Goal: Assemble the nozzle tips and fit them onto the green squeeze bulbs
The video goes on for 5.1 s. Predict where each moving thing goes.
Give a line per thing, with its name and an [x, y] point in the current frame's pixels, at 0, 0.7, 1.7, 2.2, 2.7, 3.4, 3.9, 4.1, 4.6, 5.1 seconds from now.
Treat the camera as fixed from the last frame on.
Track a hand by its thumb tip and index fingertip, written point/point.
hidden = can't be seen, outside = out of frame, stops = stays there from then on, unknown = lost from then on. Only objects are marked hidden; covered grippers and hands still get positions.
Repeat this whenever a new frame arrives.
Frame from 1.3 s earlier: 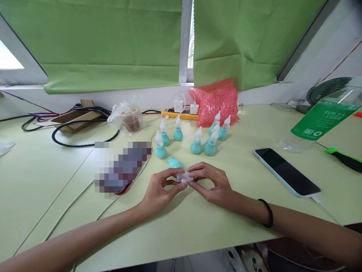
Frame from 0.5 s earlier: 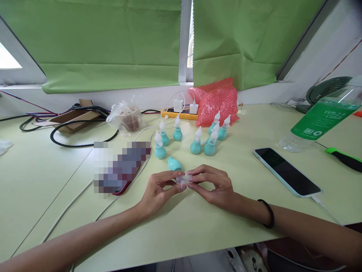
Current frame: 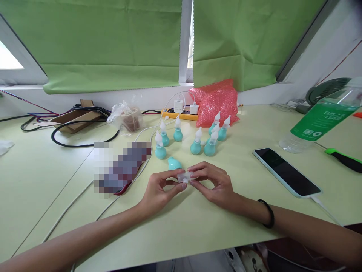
green squeeze bulb: [174, 164] [174, 164] [177, 164] [197, 168] [201, 175] [200, 181] stops
clear nozzle connector: [183, 177] [183, 180] [176, 181] [177, 174] [180, 175] [182, 178] [183, 184] [183, 185] [185, 189] [185, 189]
left hand: [186, 186]/[187, 173] [187, 187]/[188, 178] [181, 185]/[176, 181] [183, 180]/[180, 172] [181, 177]/[182, 171] [184, 181]/[184, 176] [186, 189]/[184, 182] [186, 191]/[185, 185] [185, 196]/[192, 191] [185, 194]/[192, 190]
right hand: [193, 182]/[191, 180] [192, 185]/[188, 181] [187, 176]/[176, 169] [194, 172]/[201, 169] [195, 180]/[194, 172] [192, 183]/[189, 176] [191, 189]/[188, 182] [191, 197]/[185, 181] [193, 202]/[182, 182] [192, 201]/[184, 182]

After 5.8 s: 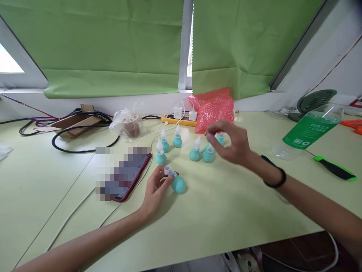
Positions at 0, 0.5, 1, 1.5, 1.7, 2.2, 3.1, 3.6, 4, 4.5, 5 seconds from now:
green squeeze bulb: [179, 184] [177, 195] [177, 196] [171, 195] [169, 190] [169, 186] [168, 190] [167, 194] [168, 189] [168, 193] [179, 160]
clear nozzle connector: [170, 173] [177, 178] [177, 180] [178, 180] [179, 181] [179, 179] [178, 183] [178, 186] [179, 183] [179, 183] [179, 148]
white nozzle tip: hidden hidden hidden [192, 128] [187, 174] [188, 175] [184, 180] [184, 182] [185, 179] [185, 180] [179, 139]
left hand: [173, 175]/[173, 175] [180, 183]/[179, 180] [181, 185]/[181, 182] [179, 185]/[180, 185] [181, 185]/[180, 189] [182, 184]/[183, 184] [182, 186]/[181, 192] [181, 190]/[184, 183] [184, 188]/[185, 185] [183, 186]/[183, 187] [173, 181]/[173, 166]
right hand: [208, 139]/[206, 134] [202, 147]/[200, 144] [191, 146]/[192, 140] [190, 135]/[194, 128] [185, 177]/[190, 171] [188, 171]/[189, 174] [188, 178]/[193, 182] [187, 181]/[193, 184] [188, 177]/[188, 183] [187, 177]/[194, 188] [179, 137]/[184, 145]

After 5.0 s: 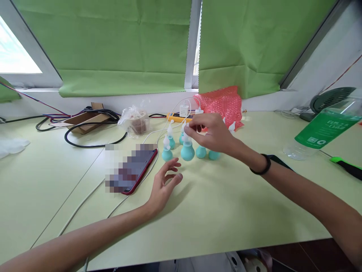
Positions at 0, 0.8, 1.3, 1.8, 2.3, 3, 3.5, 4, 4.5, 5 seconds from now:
green squeeze bulb: [187, 153] [191, 144] stops
green squeeze bulb: [201, 152] [201, 152] [191, 170] [180, 192] [176, 189] [185, 198] stops
clear nozzle connector: [204, 143] [204, 143] [199, 162] [189, 180] [184, 171] [187, 177] stops
white nozzle tip: hidden hidden [204, 156] [198, 172] [194, 173] stops
left hand: [181, 174]/[180, 160] [181, 178]/[184, 173] [185, 179]/[182, 164] [192, 182]/[192, 192] [182, 174]/[186, 178] [192, 181]/[187, 179] [193, 184]/[186, 182] [193, 184]/[187, 182] [193, 183]/[186, 181] [190, 189]/[184, 187]
right hand: [187, 129]/[192, 137] [195, 133]/[197, 125] [200, 162]/[201, 159] [194, 163]/[200, 173] [191, 174]/[191, 167] [195, 179]/[191, 181] [195, 181]/[191, 182] [195, 181]/[192, 182] [195, 180]/[192, 177] [196, 184]/[195, 185]

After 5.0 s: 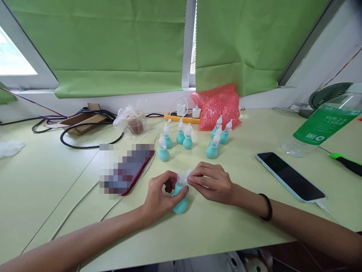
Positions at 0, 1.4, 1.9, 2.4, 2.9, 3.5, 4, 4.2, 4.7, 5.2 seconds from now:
green squeeze bulb: [180, 200] [179, 199] [177, 197] [169, 180] [177, 189] [185, 201] [171, 170] stops
clear nozzle connector: [183, 178] [184, 177] [180, 174] [180, 169] [192, 181] [197, 186] [203, 157] [197, 162] [194, 164] [194, 164]
left hand: [185, 188]/[178, 187] [186, 185]/[180, 183] [184, 178]/[180, 177] [179, 176]/[181, 169] [192, 192]/[190, 183] [194, 208]/[196, 201] [177, 170]/[178, 161] [172, 169]/[171, 161] [175, 174]/[175, 163] [177, 185]/[175, 172]
right hand: [191, 183]/[190, 184] [191, 182]/[189, 183] [192, 177]/[190, 180] [201, 165]/[199, 169] [186, 190]/[193, 186] [193, 173]/[202, 187] [196, 158]/[205, 162] [194, 162]/[198, 161] [203, 151]/[204, 146] [209, 148]/[213, 132]

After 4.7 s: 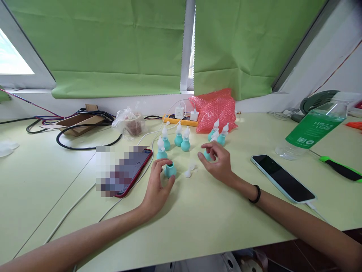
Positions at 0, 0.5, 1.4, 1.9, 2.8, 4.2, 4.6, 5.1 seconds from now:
green squeeze bulb: [209, 154] [210, 152] [198, 194] [200, 190] [195, 197] [197, 202] [196, 201] [198, 199]
clear nozzle connector: [212, 145] [211, 145] [191, 191] [192, 189] [187, 181] stops
white nozzle tip: [214, 138] [212, 141] [186, 190] [185, 187] hidden hidden hidden hidden
left hand: [173, 176]/[173, 165] [175, 187]/[174, 174] [180, 190]/[184, 196] [179, 184]/[180, 193] [184, 190]/[184, 186] [183, 188]/[187, 186] [182, 187]/[185, 185] [179, 184]/[181, 186]
right hand: [200, 154]/[201, 149] [206, 151]/[210, 135] [186, 199]/[187, 192] [189, 193]/[190, 188] [189, 183]/[185, 190] [186, 179]/[186, 190] [187, 178]/[189, 189] [189, 179]/[191, 188]

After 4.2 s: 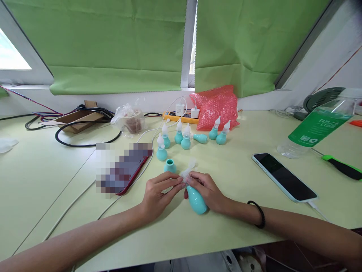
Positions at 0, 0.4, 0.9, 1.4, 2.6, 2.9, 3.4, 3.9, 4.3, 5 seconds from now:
green squeeze bulb: [170, 167] [170, 167] [170, 167] [170, 167] [170, 167] [170, 167] [170, 167] [170, 167] [171, 170] [201, 151]
green squeeze bulb: [197, 201] [196, 200] [198, 197] [204, 178] [199, 212] [198, 215] [208, 147] [206, 147] [207, 147] [212, 148]
clear nozzle connector: [186, 178] [185, 177] [187, 177] [205, 160] [192, 198] [188, 210] [170, 145] [183, 152] stops
left hand: [183, 186]/[187, 184] [182, 185]/[185, 183] [178, 182]/[181, 184] [179, 161]/[181, 163] [199, 202]/[186, 213] [196, 193]/[178, 212] [183, 148]/[174, 148] [183, 155]/[187, 151] [180, 167]/[182, 154] [205, 154]/[206, 146]
right hand: [186, 177]/[186, 188] [187, 176]/[189, 187] [189, 178]/[191, 186] [207, 162]/[201, 167] [191, 217]/[196, 219] [189, 224]/[194, 226] [207, 145]/[207, 142] [203, 147]/[204, 143] [203, 150]/[204, 143] [207, 149]/[208, 139]

